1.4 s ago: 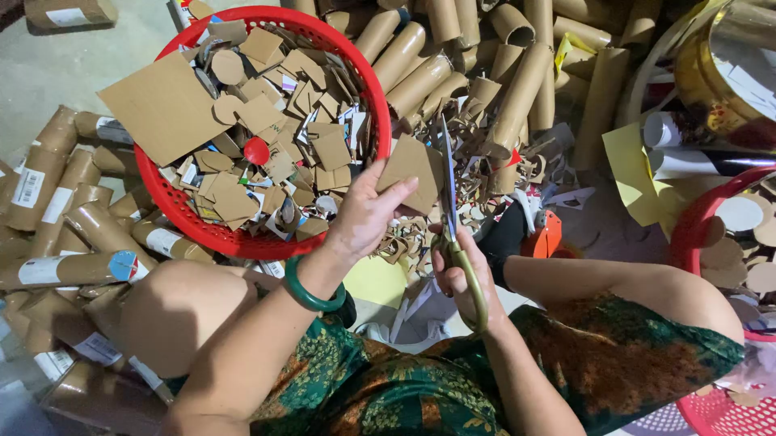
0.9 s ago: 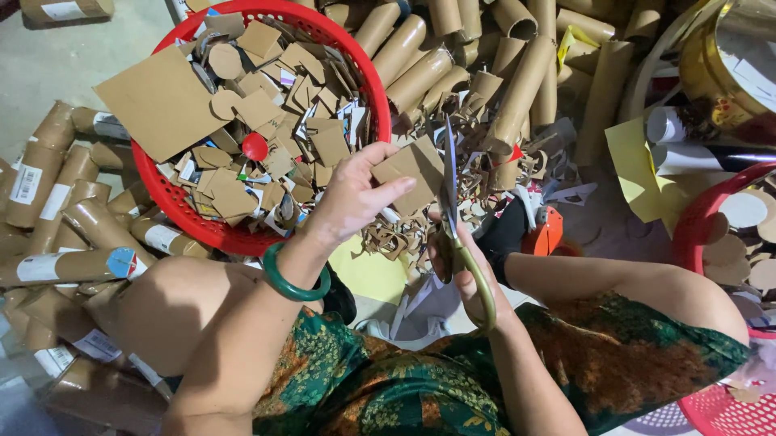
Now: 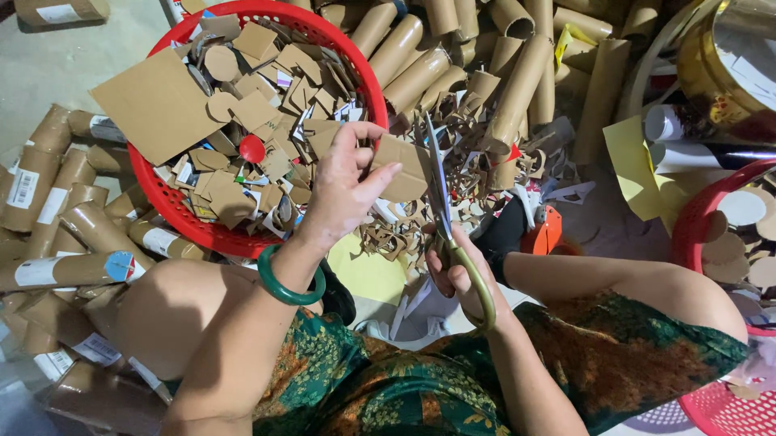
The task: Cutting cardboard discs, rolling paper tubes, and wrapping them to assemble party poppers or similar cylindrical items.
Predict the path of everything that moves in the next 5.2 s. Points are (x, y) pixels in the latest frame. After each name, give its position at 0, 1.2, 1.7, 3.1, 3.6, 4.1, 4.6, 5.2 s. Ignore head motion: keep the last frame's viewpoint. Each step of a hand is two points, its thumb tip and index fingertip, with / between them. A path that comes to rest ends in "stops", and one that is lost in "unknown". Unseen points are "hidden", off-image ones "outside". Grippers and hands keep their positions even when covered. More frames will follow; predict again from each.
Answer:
small brown cardboard disc: (401, 168) (400, 179) (399, 174) (400, 184) (404, 192) (405, 190) stops
left hand: (395, 168)/(383, 136) (399, 168)/(402, 147) (402, 164)/(388, 134) (398, 201)/(409, 177) (401, 208)/(415, 185) (392, 185)/(403, 160) (392, 176)/(391, 163) (396, 170)/(397, 159)
right hand: (461, 273)/(426, 230) (460, 288)/(431, 216) (454, 276)/(425, 235) (468, 280)/(418, 234) (474, 285)/(421, 219) (475, 279)/(429, 214) (478, 272)/(422, 233) (477, 270)/(421, 232)

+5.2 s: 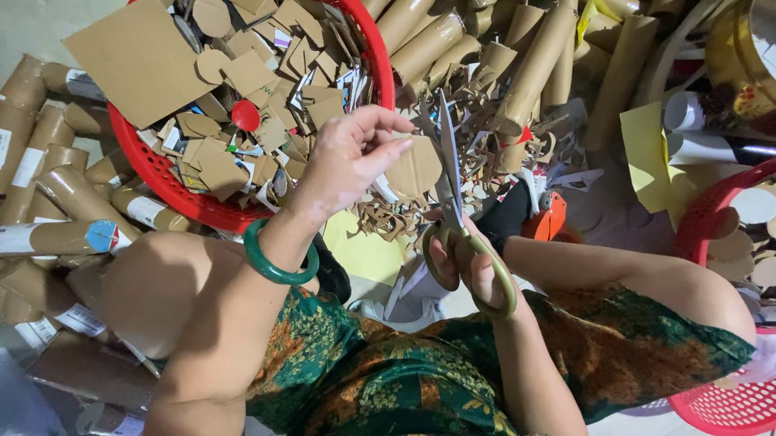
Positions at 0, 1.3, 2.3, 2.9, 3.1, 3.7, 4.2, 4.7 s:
small brown cardboard disc: (413, 165) (405, 122) (406, 145) (409, 146) (408, 145) (416, 152) (408, 153) (348, 125)
scissors with olive-gold handles: (455, 216) (440, 203) (437, 198) (449, 202) (452, 203) (447, 206) (447, 210) (472, 196)
left hand: (407, 147)/(409, 135) (396, 132)/(396, 116) (404, 155)/(410, 128) (405, 156)/(413, 127) (405, 154)/(412, 123) (415, 161)/(422, 134) (407, 160)/(418, 130) (341, 114)/(343, 103)
right hand: (488, 263)/(428, 215) (456, 258)/(429, 192) (451, 240)/(418, 199) (459, 249)/(430, 200) (469, 254)/(435, 194) (465, 251)/(428, 198) (458, 250)/(429, 218) (480, 208)/(447, 193)

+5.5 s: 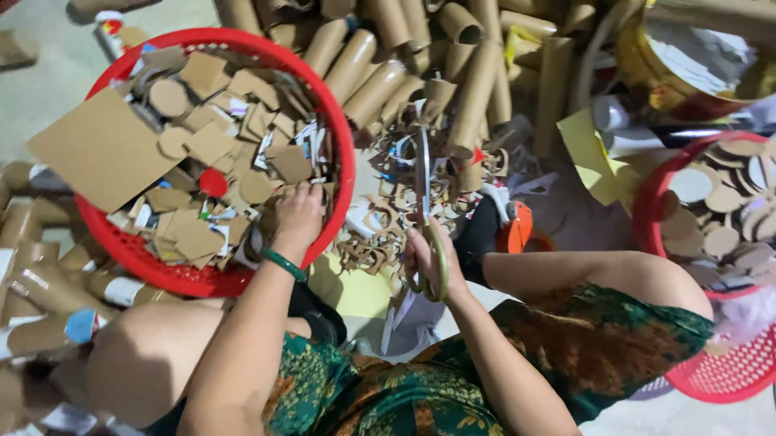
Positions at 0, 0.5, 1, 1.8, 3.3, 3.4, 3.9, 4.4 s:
scissors with olive-gold handles: (424, 218) (423, 224) (417, 222) (423, 181) hidden hidden hidden hidden
round gold tin of paper slips: (696, 51) (696, 51) (696, 51) (696, 51) (666, 58) (665, 39) (600, 15) (667, 9)
short white rolled printed sheet: hidden hidden hidden hidden outside outside (762, 110) (774, 105)
left hand: (321, 207)/(317, 192) (304, 183)/(305, 186) (421, 233)/(415, 232) (456, 147)/(444, 125) (652, 113)/(661, 115) (647, 100)/(659, 100) (573, 77)/(569, 78) (657, 95)/(659, 89)
right hand: (409, 232)/(409, 226) (405, 241)/(413, 228) (397, 250)/(426, 215) (471, 296)/(489, 263) outside (773, 134)/outside (733, 132)/outside (752, 132)/outside

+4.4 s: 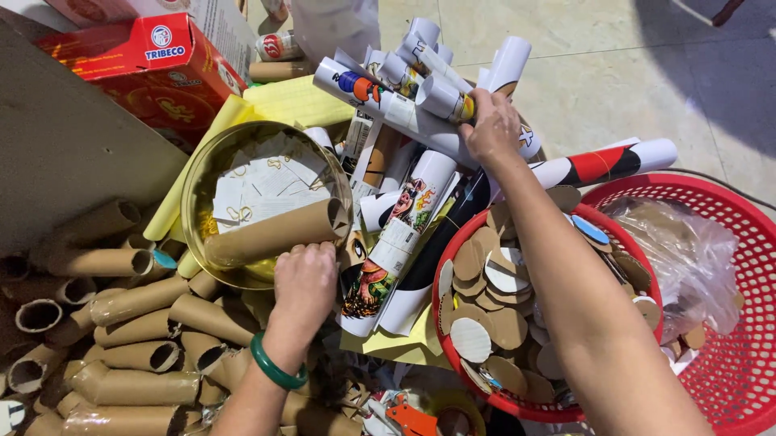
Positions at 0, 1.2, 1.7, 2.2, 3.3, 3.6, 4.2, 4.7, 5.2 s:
round gold tin of paper slips: (267, 203) outside stops
long brown cardboard tube: (276, 234) (276, 234) (276, 234) (276, 234) (276, 234) (276, 234) (276, 234) (276, 234) (262, 387)
rolled sheet with yellow cartoon animal print: (398, 73) (365, 146) (341, 130) (64, 265) outside outside outside outside outside
long white rolled sheet with blue and orange print: (390, 109) (390, 109) (343, 72) hidden outside outside outside outside outside
short white rolled printed sheet: (446, 99) (386, 68) (377, 24) hidden outside outside outside outside outside
left hand: (334, 263)/(328, 259) (375, 146)/(381, 137) (349, 130)/(358, 117) (102, 179)/(184, 108) outside outside outside outside outside
right hand: (463, 128)/(472, 93) (392, 112)/(426, 92) (372, 113)/(403, 79) (279, 164)/(287, 94) outside/(237, 412) outside/(215, 404) outside (296, 435)/(311, 395) (340, 345)/(333, 350)

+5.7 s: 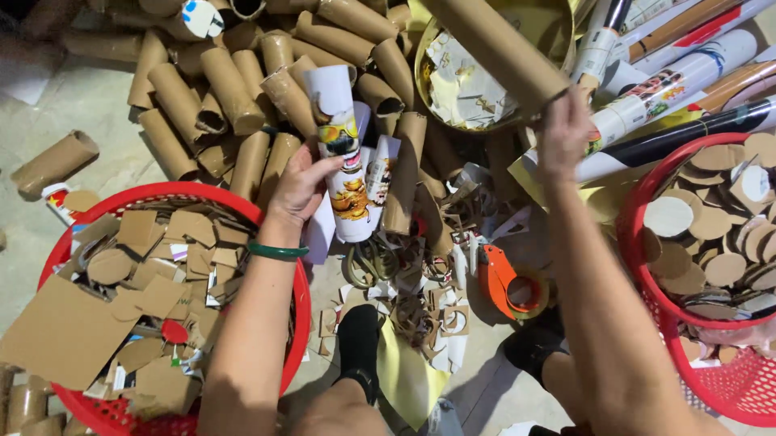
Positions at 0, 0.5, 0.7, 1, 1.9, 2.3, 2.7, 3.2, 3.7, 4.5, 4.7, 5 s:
long brown cardboard tube: (503, 48) (453, 229) (448, 246) (449, 212) (427, 197) (452, 187) (434, 214) (420, 199) (435, 166) stops
rolled sheet with yellow cartoon animal print: (342, 155) (420, 220) (425, 232) (422, 209) (375, 234) (375, 234) (359, 225) (358, 208) (392, 197) (459, 207) (452, 193) (364, 160)
white barcode shipping label: hidden hidden hidden hidden hidden hidden (350, 211) (349, 227) (392, 215) (445, 227) (436, 212) (399, 194)
left hand: (340, 160)/(341, 137) (405, 217)/(425, 198) (411, 224)/(433, 219) (409, 202)/(422, 200) (410, 206)/(389, 175) (368, 196)/(347, 175) (361, 217)/(318, 178) (351, 196)/(332, 144) (383, 183)/(374, 143) (438, 279)/(447, 258) (436, 265)/(443, 245) (393, 224)/(357, 198)
right hand: (560, 95)/(549, 98) (494, 163)/(486, 171) (480, 174)/(472, 185) (458, 178)/(446, 177) (452, 177)/(429, 169) (470, 174)/(458, 163) (446, 206)/(450, 200) (412, 201)/(433, 169) (396, 227)/(388, 209) (505, 150)/(502, 135) (492, 166)/(471, 156) (418, 196)/(419, 193)

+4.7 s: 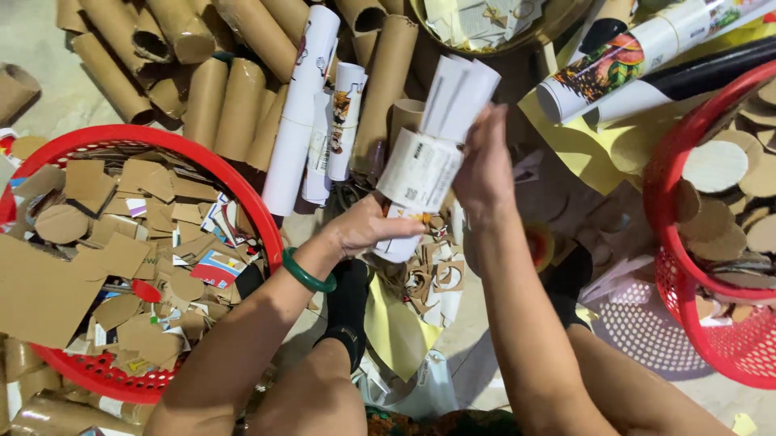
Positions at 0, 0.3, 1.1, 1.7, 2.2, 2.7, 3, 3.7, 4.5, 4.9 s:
rolled sheet with yellow cartoon animal print: (430, 157) (323, 110) (304, 103) stops
white barcode shipping label: (420, 171) (376, 149) (361, 145) (362, 141) (363, 143) (399, 128) (404, 132) (460, 135) (404, 151) (355, 145)
left hand: (419, 232)/(428, 207) (372, 183)/(330, 153) (372, 147)/(374, 136) (373, 144)/(380, 134) (375, 147)/(381, 137) (406, 171)/(403, 162) (402, 170)/(404, 162) (325, 135)/(331, 138) (390, 150)/(385, 149) (360, 144)/(354, 135)
right hand: (486, 112)/(462, 99) (398, 151)/(400, 147) (408, 159)/(407, 162) (416, 163)/(416, 165) (417, 165)/(417, 167) (416, 166)/(415, 166) (415, 168)/(419, 170) (474, 146)/(474, 150) (417, 165)/(421, 164) (475, 133)/(508, 105)

